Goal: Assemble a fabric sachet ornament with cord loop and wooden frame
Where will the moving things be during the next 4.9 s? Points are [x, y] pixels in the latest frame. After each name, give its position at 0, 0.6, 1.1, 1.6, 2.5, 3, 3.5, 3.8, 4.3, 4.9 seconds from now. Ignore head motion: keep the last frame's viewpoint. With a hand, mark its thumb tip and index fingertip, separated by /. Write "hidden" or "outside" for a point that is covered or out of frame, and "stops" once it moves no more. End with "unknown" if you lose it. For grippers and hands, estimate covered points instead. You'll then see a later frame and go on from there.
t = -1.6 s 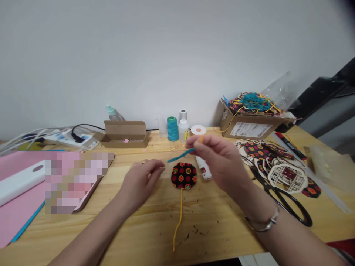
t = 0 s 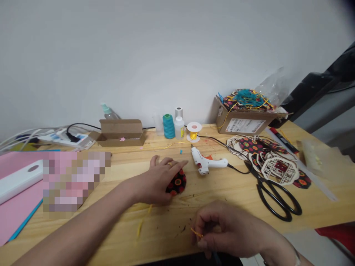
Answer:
black patterned fabric sachet with yellow cord: [175, 182] [171, 180] [172, 180] [175, 171] [175, 177] stops
teal tassel with yellow loop: [207, 246] [207, 237] [209, 240] [203, 236] [195, 226] [176, 205] [150, 196] [153, 172] [169, 191] [167, 226]
left hand: [170, 190]/[187, 163] [160, 195]/[152, 170] [181, 188]/[162, 161] [169, 181]/[179, 157] [159, 186]/[161, 166] [181, 206]/[186, 207] [160, 174]/[160, 181] [161, 171]/[164, 175] [172, 193]/[175, 202] [178, 201]/[184, 202]
right hand: [200, 247]/[199, 245] [196, 228]/[197, 229] [198, 233]/[202, 235] [194, 225]/[195, 226] [187, 204]/[188, 207] [183, 195]/[181, 191] [191, 202]/[187, 183] [194, 193]/[188, 179] [174, 188]/[172, 188] [176, 196]/[179, 201]

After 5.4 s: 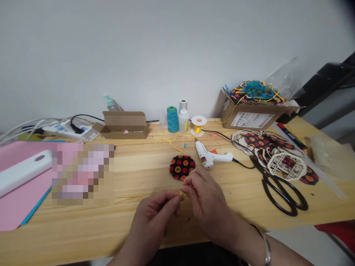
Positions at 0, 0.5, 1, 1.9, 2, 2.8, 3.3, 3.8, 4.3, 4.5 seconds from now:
teal tassel with yellow loop: [172, 214] [174, 181] [168, 176] [174, 175] stops
white hot glue gun: [209, 156] [209, 156] [209, 156] [209, 156] [209, 156] [208, 158] [206, 189] [207, 186] stops
left hand: [180, 197]/[181, 210] [173, 185]/[177, 183] [171, 177]/[175, 173] [173, 177]/[178, 177] stops
right hand: [187, 183]/[187, 191] [187, 175]/[189, 179] [187, 177]/[187, 180] [185, 170]/[187, 173] [190, 165]/[190, 166] [219, 161]/[212, 157] [210, 190]/[209, 187] [203, 192]/[211, 186] stops

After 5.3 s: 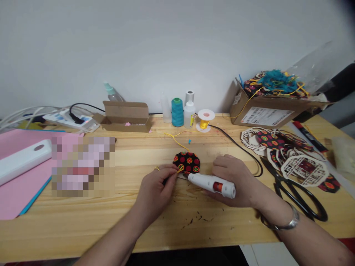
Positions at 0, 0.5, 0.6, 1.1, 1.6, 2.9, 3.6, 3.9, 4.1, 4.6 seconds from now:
teal tassel with yellow loop: [176, 172] [177, 172] [176, 172] [179, 178] stops
white hot glue gun: [211, 184] [211, 185] [210, 184] [211, 183] [212, 185] [224, 171] [192, 173] [191, 173] [192, 172] [195, 166]
left hand: [176, 174]/[181, 173] [175, 174]/[180, 174] [175, 175]/[180, 174] [175, 181]/[179, 179] [176, 183]/[176, 188] [180, 184]/[180, 181] stops
right hand: [206, 190]/[218, 185] [206, 191]/[218, 186] [205, 191]/[218, 185] [205, 188]/[217, 183] [205, 190]/[216, 184] [214, 179]/[229, 180] [193, 176]/[195, 171] [190, 176]/[194, 173] [189, 175]/[194, 171] [191, 173]/[196, 172]

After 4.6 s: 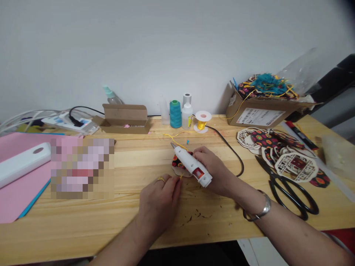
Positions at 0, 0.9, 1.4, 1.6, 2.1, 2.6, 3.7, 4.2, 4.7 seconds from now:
teal tassel with yellow loop: [181, 179] hidden hidden hidden hidden hidden [173, 185] stops
white hot glue gun: [193, 166] [196, 164] [193, 172] [192, 173] [191, 174] [195, 172] [213, 154] [216, 149] [216, 149]
left hand: [179, 181]/[178, 182] [179, 180]/[181, 177] [178, 180]/[181, 178] [182, 180]/[181, 176] [183, 180]/[182, 177] [185, 182]/[187, 176] [159, 162]/[170, 146] [167, 162]/[177, 143] [177, 163]/[182, 155]
right hand: [190, 172]/[194, 170] [191, 171]/[194, 168] [191, 178]/[188, 176] [192, 180]/[187, 178] [192, 181]/[189, 178] [195, 177]/[193, 178] [220, 159]/[208, 146] [188, 179]/[189, 148] [191, 176]/[189, 155]

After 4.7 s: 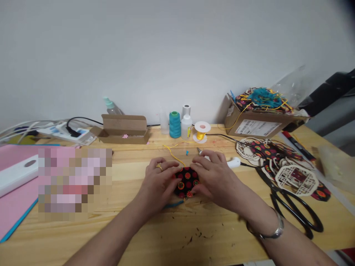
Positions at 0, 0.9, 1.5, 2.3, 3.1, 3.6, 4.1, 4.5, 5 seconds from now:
left hand: [177, 177]/[182, 168] [185, 193]/[188, 175] [182, 186]/[188, 175] [180, 191]/[185, 175] [181, 189]/[185, 172] [184, 194]/[189, 177] [184, 191]/[190, 174] [182, 189]/[189, 176] [170, 169]/[174, 160]
right hand: [192, 191]/[190, 168] [192, 188]/[188, 175] [191, 191]/[184, 177] [191, 194]/[185, 180] [196, 189]/[186, 170] [196, 188]/[186, 171] [194, 187]/[183, 168] [191, 188]/[186, 161] [188, 202]/[185, 160]

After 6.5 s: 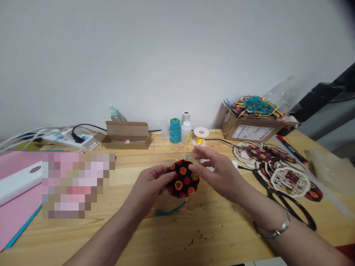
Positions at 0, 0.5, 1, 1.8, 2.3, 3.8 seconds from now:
black patterned fabric sachet with yellow cord: [183, 179] [192, 179] [191, 184] [193, 182] [193, 183] [193, 185]
teal tassel with yellow loop: [172, 211] [181, 213] [176, 216] [180, 213] [182, 212] [182, 216]
left hand: [179, 172]/[180, 172] [188, 171]/[191, 171] [186, 172]/[186, 178] [180, 174]/[182, 168] [180, 176]/[181, 173] [187, 170]/[190, 177]
right hand: [190, 168]/[192, 149] [188, 167]/[188, 169] [186, 173]/[185, 173] [189, 169]/[187, 169] [189, 171]/[186, 172] [189, 173]/[188, 174]

